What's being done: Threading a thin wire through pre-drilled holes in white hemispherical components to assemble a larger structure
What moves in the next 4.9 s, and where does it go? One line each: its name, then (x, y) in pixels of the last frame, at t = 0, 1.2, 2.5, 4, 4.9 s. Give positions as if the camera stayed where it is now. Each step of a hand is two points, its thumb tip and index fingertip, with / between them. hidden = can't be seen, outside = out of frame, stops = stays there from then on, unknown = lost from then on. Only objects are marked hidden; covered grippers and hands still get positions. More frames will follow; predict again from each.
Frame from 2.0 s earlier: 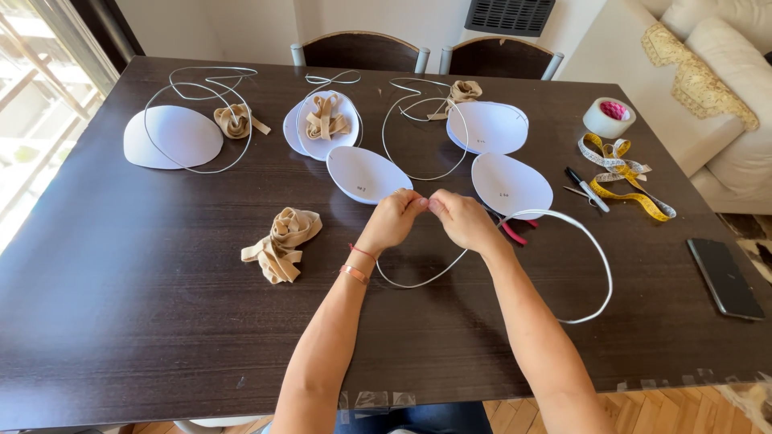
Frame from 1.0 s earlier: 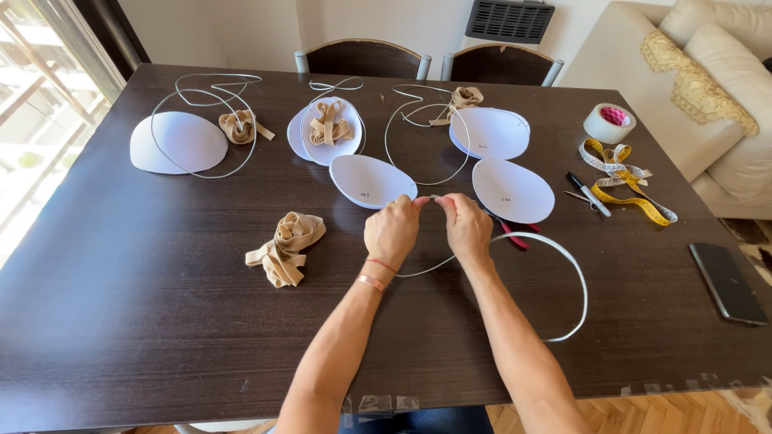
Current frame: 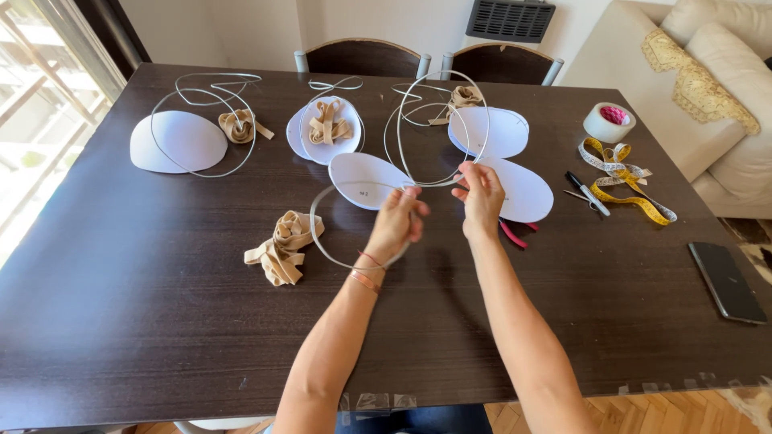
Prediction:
double-loop silver wire frame: (404, 181) (387, 183) (399, 210) stops
white oval foam cup: (516, 190) (516, 190) (458, 191) (457, 204) (458, 205)
left hand: (410, 188)/(418, 190) (394, 184)/(395, 189) (396, 215)/(392, 215) stops
right hand: (468, 164)/(467, 167) (462, 191)/(462, 187) (513, 192)/(515, 183) (512, 194)/(518, 189) (523, 193)/(489, 176)

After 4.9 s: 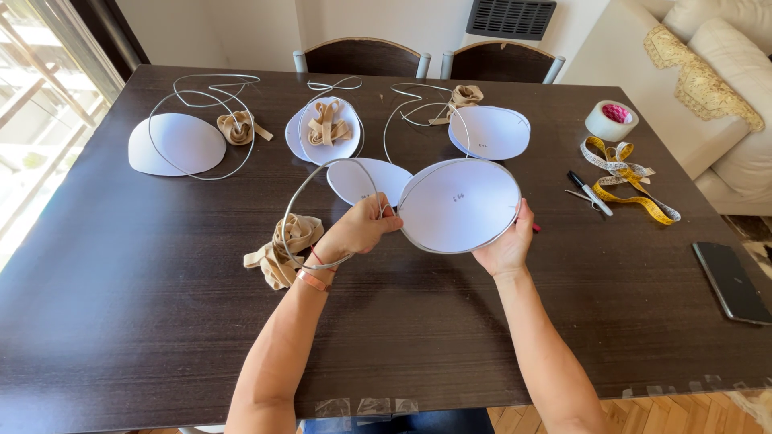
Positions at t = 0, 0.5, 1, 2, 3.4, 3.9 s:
double-loop silver wire frame: (397, 212) (395, 212) (394, 213) (421, 193) (415, 201) (432, 218)
white oval foam cup: (460, 206) (457, 208) (442, 216) stops
red-handled pliers: (534, 228) (534, 228) (534, 228) (534, 228) (506, 223) (506, 210)
left hand: (400, 221)/(390, 220) (397, 223)/(388, 221) (396, 224)/(386, 224) (413, 203)/(398, 186) (403, 195)/(407, 197) (421, 212)/(426, 214)
right hand: (526, 194)/(491, 177) (526, 193)/(489, 177) (533, 194)/(539, 181) (552, 202)/(533, 189) (506, 234)/(510, 217) (506, 215)/(515, 211)

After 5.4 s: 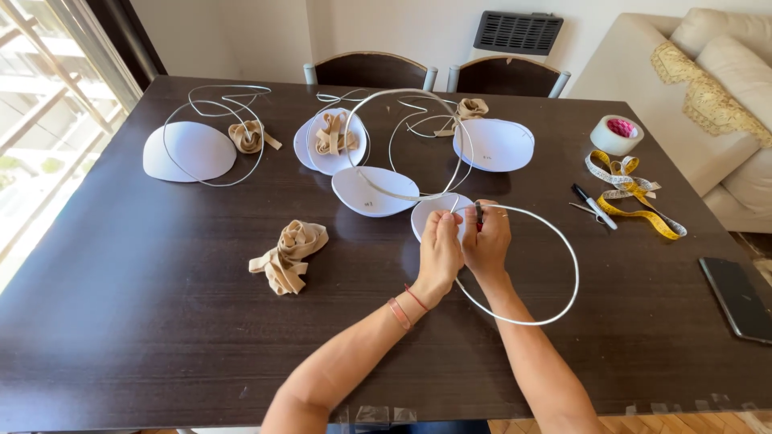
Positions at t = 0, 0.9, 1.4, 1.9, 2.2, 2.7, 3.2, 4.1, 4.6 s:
double-loop silver wire frame: (458, 207) (462, 200) (466, 201) (474, 212) (467, 218) (472, 208) (474, 209) (466, 208) (460, 204)
red-handled pliers: (480, 218) (478, 213) (485, 216) (492, 218) (486, 219) (479, 209) (486, 215) (484, 209) (503, 208)
left hand: (444, 215)/(458, 221) (449, 205)/(459, 215) (453, 206)/(463, 218) (461, 220)/(472, 228) (455, 229)/(469, 235) (456, 217)/(469, 227) (461, 216)/(472, 227) (452, 216)/(465, 223) (446, 213)/(460, 222)
right hand: (470, 206)/(473, 213) (466, 194)/(471, 198) (476, 201)/(482, 205) (493, 198)/(488, 211) (484, 200)/(478, 208) (466, 196)/(469, 199) (470, 200)/(479, 209) (476, 193)/(476, 199) (495, 191)/(500, 197)

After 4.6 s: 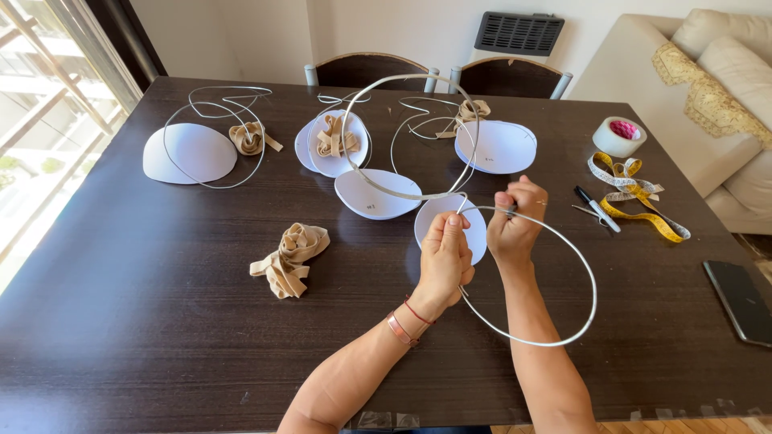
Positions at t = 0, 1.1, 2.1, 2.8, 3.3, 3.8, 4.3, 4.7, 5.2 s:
double-loop silver wire frame: (464, 206) (428, 195) (427, 219) (431, 223) (433, 197) (418, 196) (417, 194) (439, 200) (440, 201)
red-handled pliers: (510, 211) (523, 223) (555, 248) (555, 248) (555, 248) (555, 248) (533, 239) (518, 214) (482, 210)
left hand: (451, 215)/(465, 224) (419, 207)/(432, 213) (421, 206)/(435, 232) (429, 210)/(442, 238) (430, 205)/(441, 200) (418, 195)/(424, 194) (422, 194)/(429, 199) (443, 202)/(449, 206) (449, 204)/(458, 212)
right hand: (500, 194)/(505, 200) (514, 224)/(524, 214) (456, 205)/(479, 204) (458, 207)/(480, 209) (505, 190)/(502, 189) (501, 197)/(494, 195) (530, 247)/(543, 232) (514, 205)/(510, 212) (476, 194)/(472, 189)

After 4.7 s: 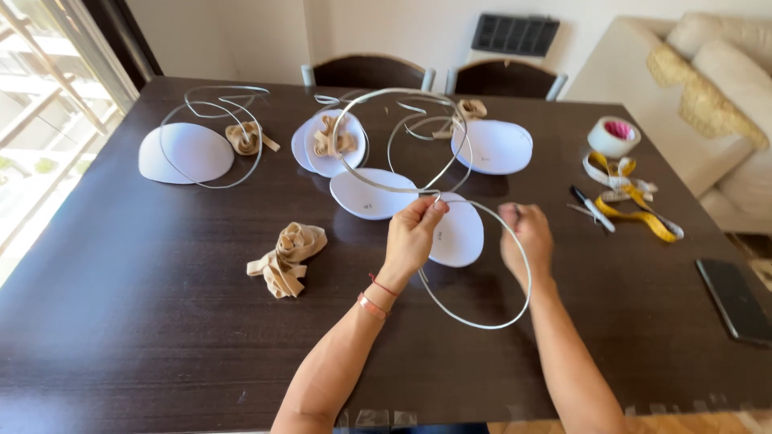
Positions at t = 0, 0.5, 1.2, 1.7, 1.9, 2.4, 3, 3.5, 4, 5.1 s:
double-loop silver wire frame: (437, 200) (438, 201) (444, 204) (444, 205) (448, 206) (459, 218) (424, 204) (403, 202) (407, 200) (402, 216)
red-handled pliers: (515, 215) (479, 210) (482, 206) (481, 207) (486, 211) (492, 215) (497, 214) (521, 232) (546, 252) (546, 252)
left hand: (441, 203)/(447, 206) (446, 204)/(456, 212) (448, 205)/(459, 214) (449, 204)/(460, 213) (452, 203)/(465, 212) (453, 214)/(467, 231) (423, 206)/(437, 217) (397, 211)/(415, 217) (399, 204)/(417, 213) (407, 229)/(409, 228)
right hand: (511, 205)/(507, 213) (473, 194)/(469, 190) (477, 190)/(477, 192) (475, 189)/(478, 194) (473, 192)/(482, 206) (491, 194)/(485, 209) (478, 205)/(481, 196) (507, 223)/(526, 213) (518, 213)/(505, 201) (515, 212)/(504, 197)

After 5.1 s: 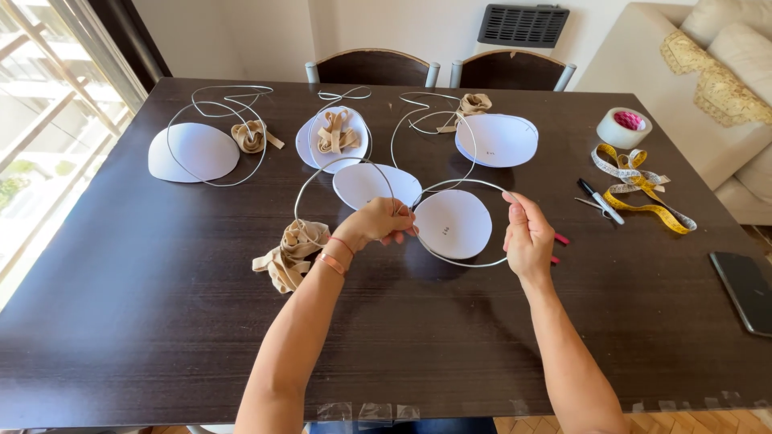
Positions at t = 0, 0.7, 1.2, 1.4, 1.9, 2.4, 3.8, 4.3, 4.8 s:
double-loop silver wire frame: (404, 211) (396, 215) (406, 217) (404, 216) (402, 214) (400, 213) (414, 211) (420, 208) (423, 206)
white oval foam cup: (454, 224) (452, 227) (464, 202) (465, 202) (463, 204) (461, 203) (473, 213) (479, 213) (482, 212)
left hand: (410, 224)/(411, 223) (399, 220)/(393, 222) (405, 220)/(401, 224) (407, 219)/(401, 223) (407, 218)/(399, 221) (404, 216)/(399, 211) (414, 218)/(412, 214) (419, 217)/(417, 212) (420, 215)/(418, 211)
right hand: (517, 205)/(505, 190) (480, 225)/(509, 214) (498, 218)/(505, 220) (497, 218)/(502, 221) (493, 219)/(500, 224) (492, 219)/(497, 222) (548, 204)/(503, 182) (550, 205)/(506, 185) (559, 203)/(512, 182)

